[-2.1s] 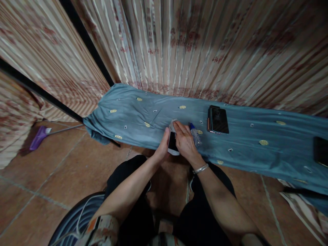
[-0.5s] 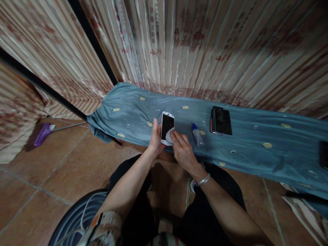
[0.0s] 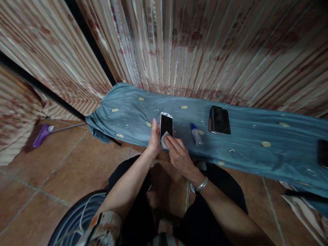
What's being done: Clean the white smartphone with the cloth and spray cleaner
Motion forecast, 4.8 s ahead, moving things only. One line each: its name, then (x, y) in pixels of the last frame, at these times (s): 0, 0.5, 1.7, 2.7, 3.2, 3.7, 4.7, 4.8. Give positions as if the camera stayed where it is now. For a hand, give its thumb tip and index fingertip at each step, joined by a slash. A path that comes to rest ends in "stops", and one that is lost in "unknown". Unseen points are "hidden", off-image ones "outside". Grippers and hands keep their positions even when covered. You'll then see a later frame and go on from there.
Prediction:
white smartphone: (166, 128) (171, 131) (177, 145) (177, 145) (175, 140) (171, 136) (165, 129) (165, 129)
small grey cleaning cloth: (165, 141) (167, 138) (177, 127) (176, 127) (172, 129) (167, 138) (169, 146) (170, 145)
left hand: (154, 116)/(171, 119) (161, 121)/(174, 126) (175, 131)/(183, 128) (178, 133)/(184, 135) (170, 129)/(176, 128) unknown
right hand: (170, 149)/(162, 138) (173, 144)/(165, 133) (183, 136)/(176, 124) (183, 136)/(176, 124) (178, 142)/(170, 131) (174, 147)/(164, 136) (175, 151)/(163, 145) (176, 150)/(164, 145)

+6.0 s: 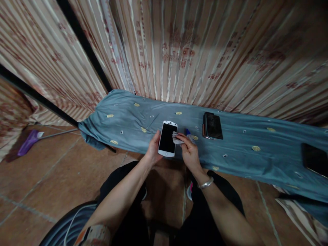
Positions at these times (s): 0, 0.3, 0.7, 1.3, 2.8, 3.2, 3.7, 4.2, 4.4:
white smartphone: (168, 139) (171, 142) (173, 145) (171, 147) (165, 136) (168, 138) (171, 137) (169, 137) (168, 136)
small grey cleaning cloth: (177, 138) (180, 133) (178, 130) (172, 132) (179, 142) (178, 143) (181, 138) (178, 138) (173, 138)
left hand: (160, 131)/(171, 132) (164, 133)/(175, 134) (167, 135)/(178, 135) (167, 132)/(179, 134) (160, 128)/(168, 129) (168, 132)/(169, 132) (179, 147)/(168, 130) (176, 142)/(168, 130) (173, 139)/(166, 131)
right hand: (182, 144)/(174, 137) (183, 141)/(178, 131) (182, 139)/(178, 129) (176, 141)/(170, 130) (178, 142)/(178, 139) (174, 142)/(173, 141) (176, 140)/(175, 141) (175, 140)/(170, 141) (172, 143)/(168, 134)

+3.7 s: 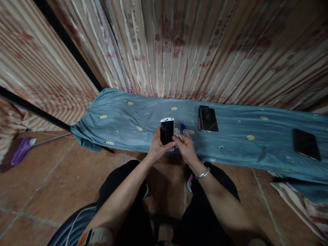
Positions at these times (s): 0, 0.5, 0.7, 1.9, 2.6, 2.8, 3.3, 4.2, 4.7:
white smartphone: (167, 133) (165, 134) (164, 133) (172, 141) (170, 141) (167, 138) (171, 139) (172, 141) (170, 139)
small grey cleaning cloth: (177, 134) (173, 134) (169, 135) (178, 125) (171, 129) (167, 130) (171, 130) (174, 128) (173, 127)
left hand: (175, 143)/(164, 126) (172, 139)/(163, 127) (169, 135)/(162, 127) (177, 152)/(172, 131) (174, 140)/(174, 132) (171, 137)/(171, 131) (174, 139)/(174, 133) (177, 141)/(178, 134) (171, 138)/(175, 136)
right hand: (171, 136)/(171, 137) (171, 136)/(166, 137) (168, 139)/(164, 131) (180, 128)/(174, 126) (170, 134)/(169, 121) (169, 136)/(165, 124) (172, 135)/(169, 122) (175, 134)/(171, 121) (176, 130)/(171, 123)

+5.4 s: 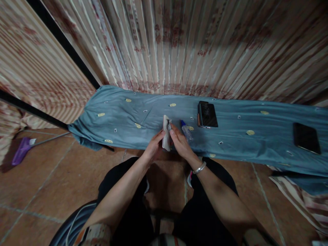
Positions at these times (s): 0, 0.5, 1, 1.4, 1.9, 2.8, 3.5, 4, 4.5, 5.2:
white smartphone: (166, 134) (164, 132) (161, 132) (165, 133) (161, 131) (156, 129) (169, 139) (169, 136) (164, 132) (162, 130)
small grey cleaning cloth: (169, 126) (167, 129) (164, 135) (164, 136) (161, 135) (162, 138) (171, 128) (174, 126) (169, 131) (166, 135)
left hand: (167, 131)/(171, 130) (163, 129)/(169, 126) (158, 128)/(166, 129) (160, 129)/(169, 128) (155, 127)/(166, 127) (149, 125)/(162, 124) (166, 132)/(174, 130) (164, 131)/(172, 127) (160, 129)/(169, 126) (156, 128)/(166, 126)
right hand: (170, 130)/(167, 123) (166, 134)/(163, 125) (165, 141)/(160, 133) (162, 143)/(162, 129) (161, 146)/(155, 134) (161, 158)/(155, 142) (170, 141)/(168, 127) (173, 134)/(171, 125) (169, 139)/(167, 128) (166, 146)/(163, 134)

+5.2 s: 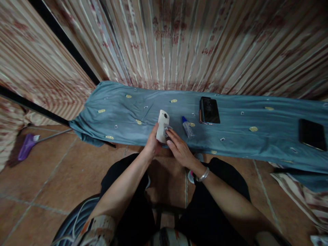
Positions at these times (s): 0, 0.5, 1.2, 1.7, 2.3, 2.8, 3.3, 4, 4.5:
white smartphone: (162, 126) (161, 126) (163, 127) (163, 127) (165, 128) (163, 127) (166, 129) (168, 131) (162, 127)
small grey cleaning cloth: (167, 131) (164, 133) (164, 140) (160, 136) (166, 127) (180, 123) (163, 130) (174, 117) (165, 122)
left hand: (157, 124)/(166, 122) (155, 121)/(165, 123) (157, 124)/(166, 125) (158, 126)/(165, 127) (159, 125)/(168, 124) (155, 123)/(167, 122) (159, 124)/(168, 122) (165, 128)/(172, 127) (158, 124)/(164, 121)
right hand: (167, 142)/(164, 130) (170, 145)/(162, 134) (166, 143)/(161, 139) (162, 140)/(157, 136) (167, 131)/(162, 127) (181, 119)/(178, 118) (167, 132)/(159, 126) (176, 124)/(172, 114) (169, 131)/(163, 122)

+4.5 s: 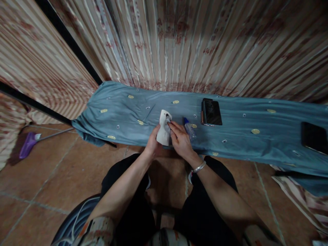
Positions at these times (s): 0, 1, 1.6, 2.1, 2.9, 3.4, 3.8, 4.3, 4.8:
white smartphone: (164, 128) (165, 127) (174, 127) (173, 130) (176, 134) (172, 129) (169, 124) (169, 123) (172, 122)
small grey cleaning cloth: (168, 123) (166, 133) (182, 131) (185, 135) (180, 121) (174, 125) (167, 134) (170, 137) (180, 134)
left hand: (160, 124)/(166, 122) (165, 125)/(167, 124) (178, 136)/(167, 117) (170, 127)/(170, 131) (176, 132)/(176, 131) (171, 128)/(172, 127) (166, 125)/(163, 128) (165, 122)/(161, 127) (168, 121)/(168, 123)
right hand: (171, 132)/(165, 123) (168, 136)/(163, 131) (174, 129)/(174, 131) (179, 129)/(180, 133) (179, 130)/(176, 120) (173, 135)/(166, 126) (168, 143)/(159, 138) (173, 142)/(163, 140) (185, 137)/(176, 134)

